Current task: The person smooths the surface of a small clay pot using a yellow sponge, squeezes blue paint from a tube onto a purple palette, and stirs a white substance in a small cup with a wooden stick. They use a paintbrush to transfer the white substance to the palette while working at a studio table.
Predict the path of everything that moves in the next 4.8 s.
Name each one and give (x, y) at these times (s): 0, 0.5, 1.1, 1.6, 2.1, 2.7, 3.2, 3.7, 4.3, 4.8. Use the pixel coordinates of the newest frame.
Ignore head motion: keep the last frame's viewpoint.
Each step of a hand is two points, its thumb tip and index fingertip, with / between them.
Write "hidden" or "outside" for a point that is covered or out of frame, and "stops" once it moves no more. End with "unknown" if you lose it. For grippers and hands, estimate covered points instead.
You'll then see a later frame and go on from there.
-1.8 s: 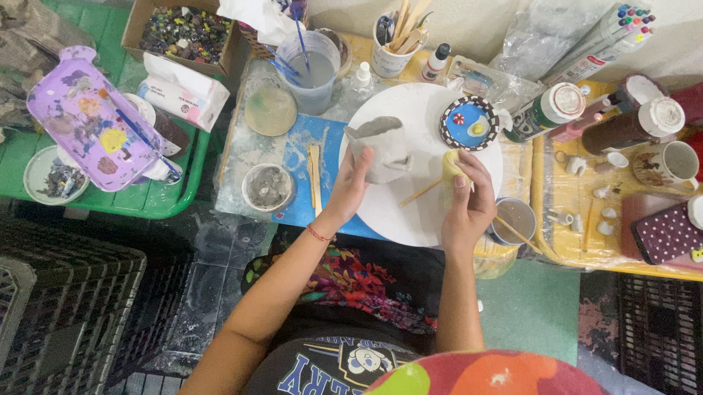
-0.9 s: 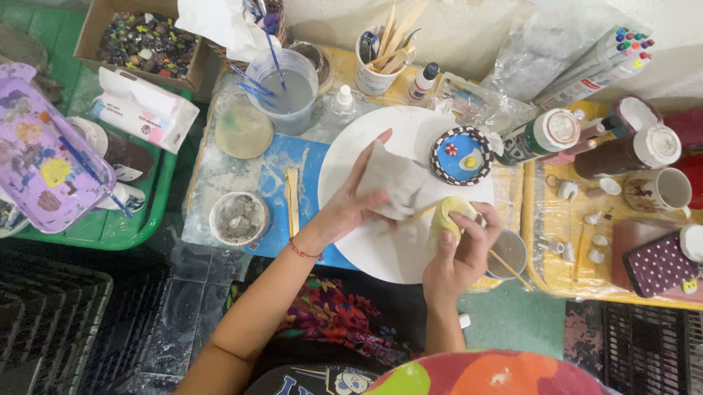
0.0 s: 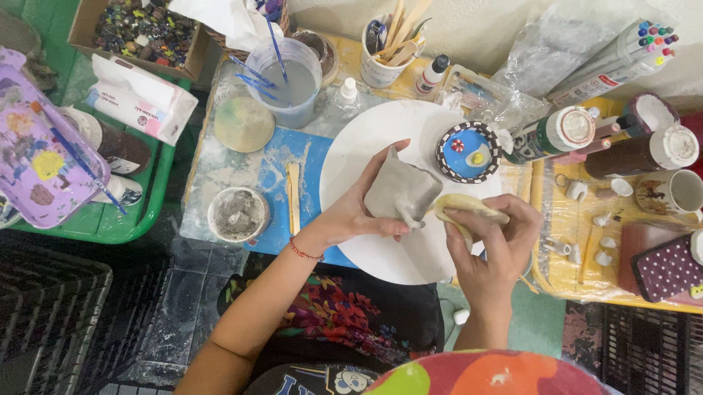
small grey clay pot: (402, 192) (401, 187) (401, 189) (398, 194) (397, 192) (401, 199) (402, 199) (400, 208) stops
round yellow sponge: (469, 212) (468, 203) (456, 205) (442, 203) (440, 194) (447, 204) (451, 217) (442, 208) (466, 207) (462, 197)
left hand: (405, 234)/(406, 144) (401, 224)/(403, 144) (399, 225)/(402, 146) (404, 236)/(403, 146) (407, 233)/(399, 145) (411, 244)/(400, 152) (416, 246)/(402, 149) (410, 256)/(406, 163) (406, 256)/(401, 156) (398, 263)/(408, 166)
right hand: (448, 222)/(458, 208) (446, 214)/(449, 205) (438, 222)/(438, 208) (425, 221)/(426, 210) (421, 215)/(421, 200) (426, 225)/(426, 210) (432, 239)/(431, 223) (422, 228)/(429, 219) (448, 215)/(456, 210) (441, 211)/(448, 206)

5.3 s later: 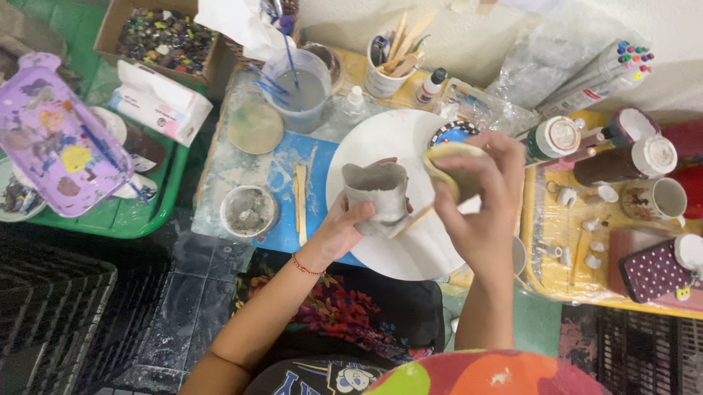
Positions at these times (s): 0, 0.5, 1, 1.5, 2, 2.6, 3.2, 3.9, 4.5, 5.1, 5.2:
small grey clay pot: (376, 194) (296, 168) (296, 172) (390, 199) (411, 217) (405, 220) (410, 218) (412, 219) (418, 224) (426, 222) (429, 224)
round yellow sponge: (453, 166) (367, 120) (290, 79) (449, 200) (462, 214) (439, 216) (443, 222) (463, 230) (479, 250) (475, 251) (467, 247)
left hand: (367, 211)/(393, 164) (287, 161)/(288, 143) (299, 174)/(299, 147) (370, 181)/(402, 165) (399, 195)/(429, 191) (398, 194)/(430, 190) (402, 194)/(431, 187) (394, 189)/(428, 189) (401, 197)/(434, 192) (419, 216)/(425, 188) (424, 220)/(428, 190)
right hand: (437, 182)/(446, 160) (298, 76)/(275, 61) (299, 86)/(281, 65) (433, 211)/(451, 190) (441, 221)/(454, 214) (418, 228)/(428, 216) (427, 243)/(431, 222) (442, 246)/(449, 231) (472, 253)/(509, 229) (477, 255)/(518, 252) (465, 252)/(500, 241)

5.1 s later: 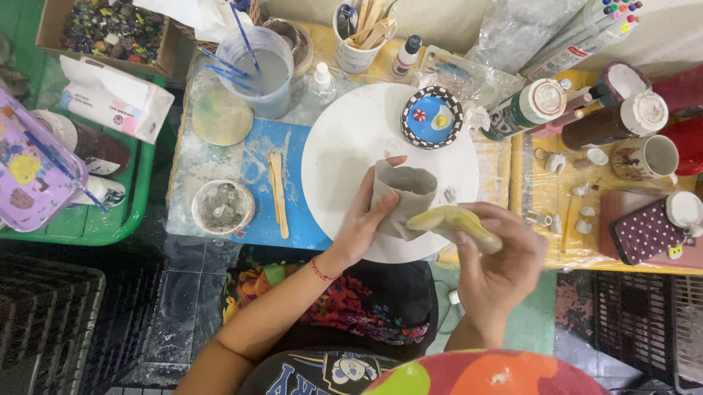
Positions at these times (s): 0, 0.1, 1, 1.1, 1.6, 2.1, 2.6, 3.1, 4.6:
small grey clay pot: (403, 199) (406, 200) (406, 201) (407, 202) (409, 200) (409, 202) (405, 204) (396, 205) (390, 207)
round yellow sponge: (455, 225) (447, 221) (449, 221) (486, 215) (503, 216) (429, 218) (448, 219) (493, 226) (466, 232)
left hand: (393, 194)/(401, 162) (399, 198)/(405, 164) (394, 194)/(406, 166) (389, 191)/(408, 166) (382, 180)/(410, 167) (388, 185)/(414, 170) (382, 179)/(413, 170) (365, 177)/(411, 174) (363, 175)/(415, 179)
right hand: (457, 229)/(499, 223) (446, 227)/(480, 212) (429, 229)/(478, 204) (450, 218)/(526, 206) (484, 222)/(541, 205) (424, 233)/(448, 206) (438, 236)/(470, 214) (501, 241)/(540, 215) (461, 226)/(484, 218)

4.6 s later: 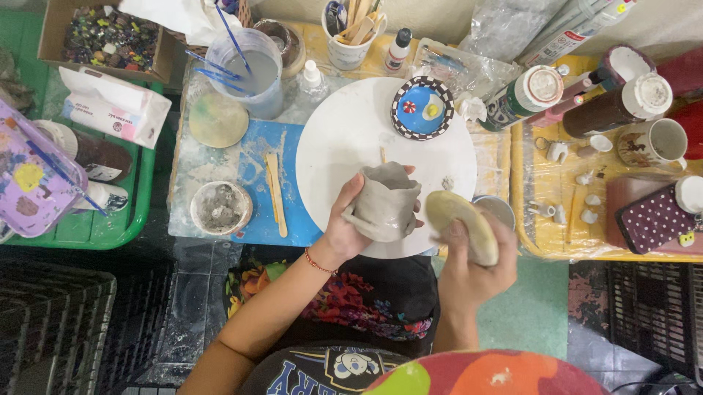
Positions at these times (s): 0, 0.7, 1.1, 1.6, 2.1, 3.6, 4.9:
round yellow sponge: (461, 226) (439, 215) (488, 195) (455, 199) (436, 216) (410, 213) (509, 220)
left hand: (355, 172)/(410, 174) (365, 177)/(410, 170) stops
right hand: (456, 220)/(480, 211) (420, 217)/(443, 202) (468, 193)/(497, 181) (436, 202)/(464, 179) (417, 223)/(446, 195) (399, 220)/(425, 196) (496, 221)/(526, 215)

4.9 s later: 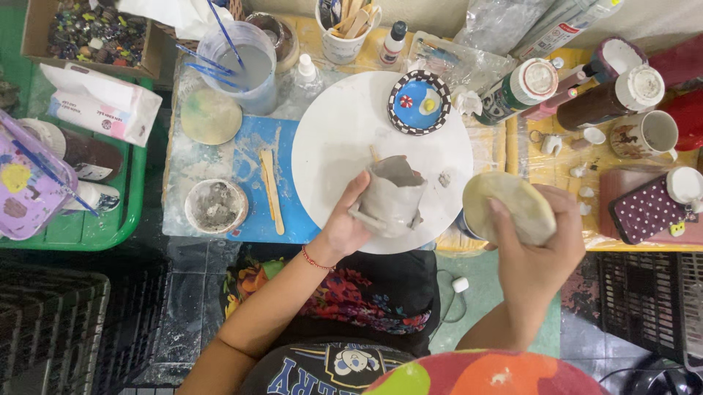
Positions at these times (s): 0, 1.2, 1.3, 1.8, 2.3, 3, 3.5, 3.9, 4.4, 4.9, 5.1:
small grey clay pot: (391, 197) (409, 197) (411, 192) (405, 184) (400, 178) (394, 175) (396, 173) stops
round yellow sponge: (507, 208) (499, 213) (502, 219) (491, 213) (489, 218) (432, 216) (430, 200) (437, 216) (433, 209) (429, 196) (431, 209)
left hand: (364, 170)/(406, 163) (378, 219)/(410, 166) (375, 201)/(410, 165) (378, 190)/(400, 162) (370, 174)/(406, 181) (363, 176)/(404, 157) (371, 181)/(403, 159) (362, 169)/(406, 156) (370, 175)/(408, 157) (374, 173)/(411, 160) (371, 173)/(410, 153)
right hand: (494, 210)/(524, 204) (488, 231)/(529, 183) (480, 234)/(538, 199) (473, 229)/(502, 220) (444, 240)/(497, 218) (412, 229)/(415, 209) (412, 218)/(415, 196) (422, 228)/(421, 211) (413, 222)/(418, 204) (405, 212)/(416, 191) (409, 222)/(416, 204)

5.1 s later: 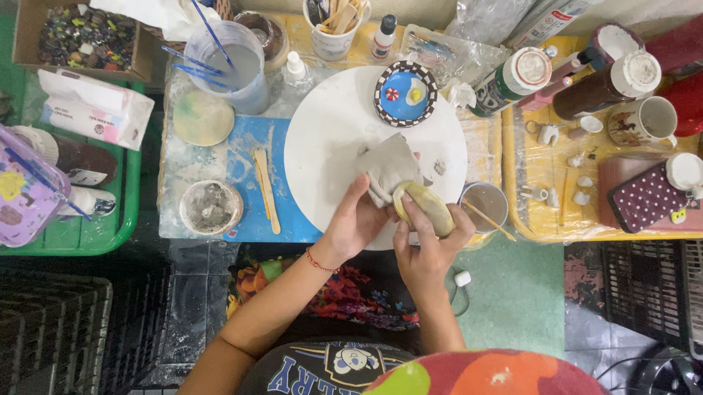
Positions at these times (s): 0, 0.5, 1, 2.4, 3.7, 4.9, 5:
small grey clay pot: (389, 169) (383, 169) (388, 172) (394, 176) (403, 184) (416, 190) (418, 193)
round yellow sponge: (424, 208) (435, 184) (453, 198) (450, 200) (433, 215) (446, 226) (454, 228)
left hand: (362, 174)/(402, 153) (360, 173)/(401, 154) (364, 182)/(397, 149) (382, 195)/(394, 150) (395, 211)/(395, 165) (424, 244)/(408, 155) (428, 247)/(414, 155)
right hand: (403, 222)/(408, 203) (408, 204)/(420, 180) (424, 215)/(438, 189) (425, 215)/(441, 194) (414, 230)/(417, 210) (434, 247)/(428, 223) (445, 248)/(436, 225)

